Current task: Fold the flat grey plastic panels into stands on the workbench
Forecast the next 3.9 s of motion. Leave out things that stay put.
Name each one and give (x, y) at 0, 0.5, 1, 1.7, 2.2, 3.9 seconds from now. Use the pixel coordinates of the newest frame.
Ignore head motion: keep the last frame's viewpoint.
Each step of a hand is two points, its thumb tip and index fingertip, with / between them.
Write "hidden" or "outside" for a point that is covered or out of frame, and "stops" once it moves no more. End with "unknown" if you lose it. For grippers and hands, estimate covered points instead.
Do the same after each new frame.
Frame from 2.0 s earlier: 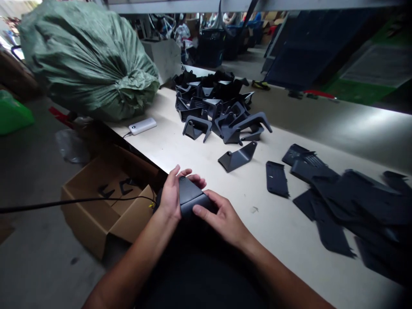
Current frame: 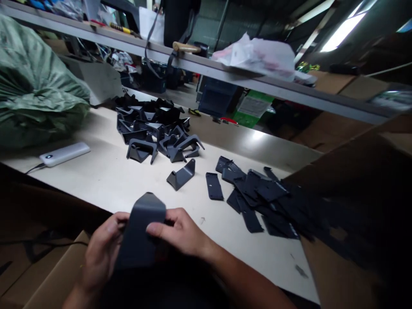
grey plastic stand with keyhole cover: (142, 233) (139, 241) (136, 239) (142, 225) (137, 240) hidden
left hand: (127, 217)/(135, 217) (140, 217)/(143, 216) (128, 208)/(132, 210) (125, 218)/(120, 238) (114, 217)/(134, 222) (116, 238)/(131, 238)
right hand: (147, 226)/(144, 227) (146, 243)/(139, 234) (150, 233)/(145, 241) (169, 206)/(170, 201) (140, 255)/(134, 255) (154, 199)/(161, 198)

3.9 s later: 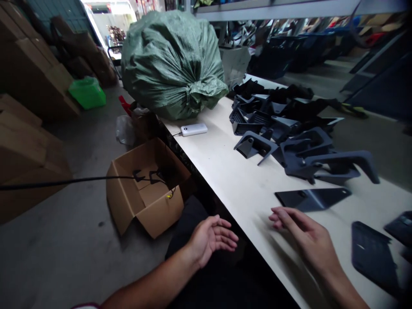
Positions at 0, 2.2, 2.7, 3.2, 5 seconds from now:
grey plastic stand body: (312, 199) (312, 199) (312, 199) (319, 200) (224, 230)
grey U-shaped plastic stand body: (338, 161) (331, 156) (301, 153) (305, 155) (305, 155)
right hand: (275, 210)/(271, 210) (354, 162)/(362, 161) (334, 169)/(335, 164) (337, 205)/(330, 216) unknown

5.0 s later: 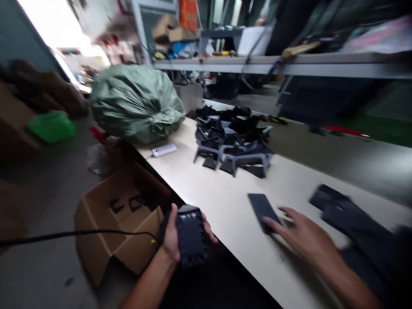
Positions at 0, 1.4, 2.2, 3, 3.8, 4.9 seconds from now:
grey plastic stand body: (191, 237) (197, 224) (196, 222) (201, 228) (202, 236) (209, 216)
flat grey keyhole panel: hidden (202, 230) (202, 229) (207, 234) (203, 235) (211, 212)
left hand: (176, 204)/(207, 220) (184, 205)/(206, 212) (183, 201)/(205, 208) (185, 192)/(195, 198) (193, 193)/(193, 202) (195, 212)/(194, 219)

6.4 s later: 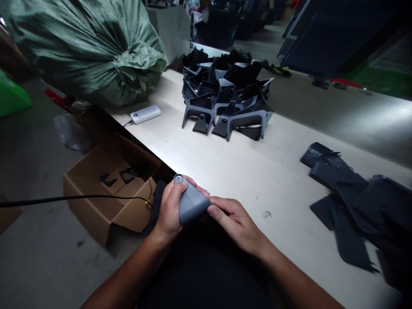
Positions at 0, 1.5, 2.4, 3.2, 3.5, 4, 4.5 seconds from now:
grey plastic stand body: (192, 201) (186, 162) (204, 180) (223, 169) (196, 177) (192, 182) (116, 148)
flat grey keyhole panel: (196, 213) (192, 171) (207, 182) (224, 170) (199, 189) (197, 191) (115, 142)
left hand: (187, 181)/(194, 184) (181, 145)/(187, 149) (181, 152)/(189, 164) (202, 177)/(206, 179) (192, 150)/(201, 154) (184, 157)/(187, 167) (114, 170)/(118, 168)
right hand: (207, 207)/(198, 217) (199, 155)/(186, 166) (200, 153)/(201, 168) (234, 150)/(218, 160) (209, 177)/(199, 180) (198, 171)/(194, 184) (211, 152)/(206, 159)

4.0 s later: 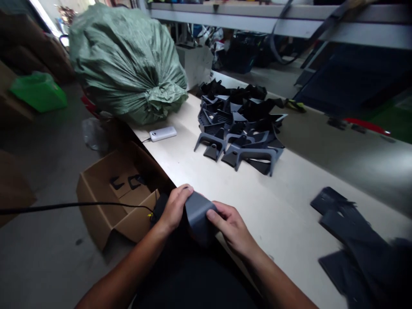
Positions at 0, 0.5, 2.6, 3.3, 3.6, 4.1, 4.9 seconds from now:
grey plastic stand body: (200, 215) (136, 167) hidden hidden hidden hidden hidden
flat grey keyhole panel: (203, 226) (137, 162) hidden hidden hidden hidden hidden
white tie string: hidden hidden hidden (163, 96) (159, 97) (162, 95) (173, 92)
left hand: (195, 188)/(197, 197) (131, 186)/(136, 186) (168, 99)/(166, 99) (167, 103)/(170, 110) (158, 98)/(155, 105) (155, 97)/(156, 104) unknown
right hand: (207, 209)/(201, 218) (221, 188)/(215, 190) (208, 133)/(208, 135) (165, 99)/(168, 101) (158, 106)/(156, 102) (167, 97)/(168, 101) (179, 94)/(176, 107)

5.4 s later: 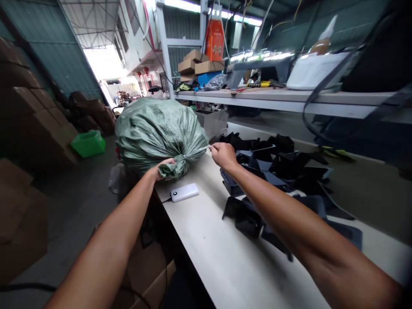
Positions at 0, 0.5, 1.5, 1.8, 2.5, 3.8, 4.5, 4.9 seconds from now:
white tie string: (200, 151) (182, 148) (193, 160) (180, 172) (183, 156) (182, 159) (184, 160) (187, 159)
right hand: (208, 149)/(207, 155) (180, 137)/(182, 145) (184, 162)/(191, 170) (177, 193)/(181, 196) (180, 159)/(183, 156) (181, 162)/(184, 159) (185, 161)/(187, 162) (189, 162)/(190, 161)

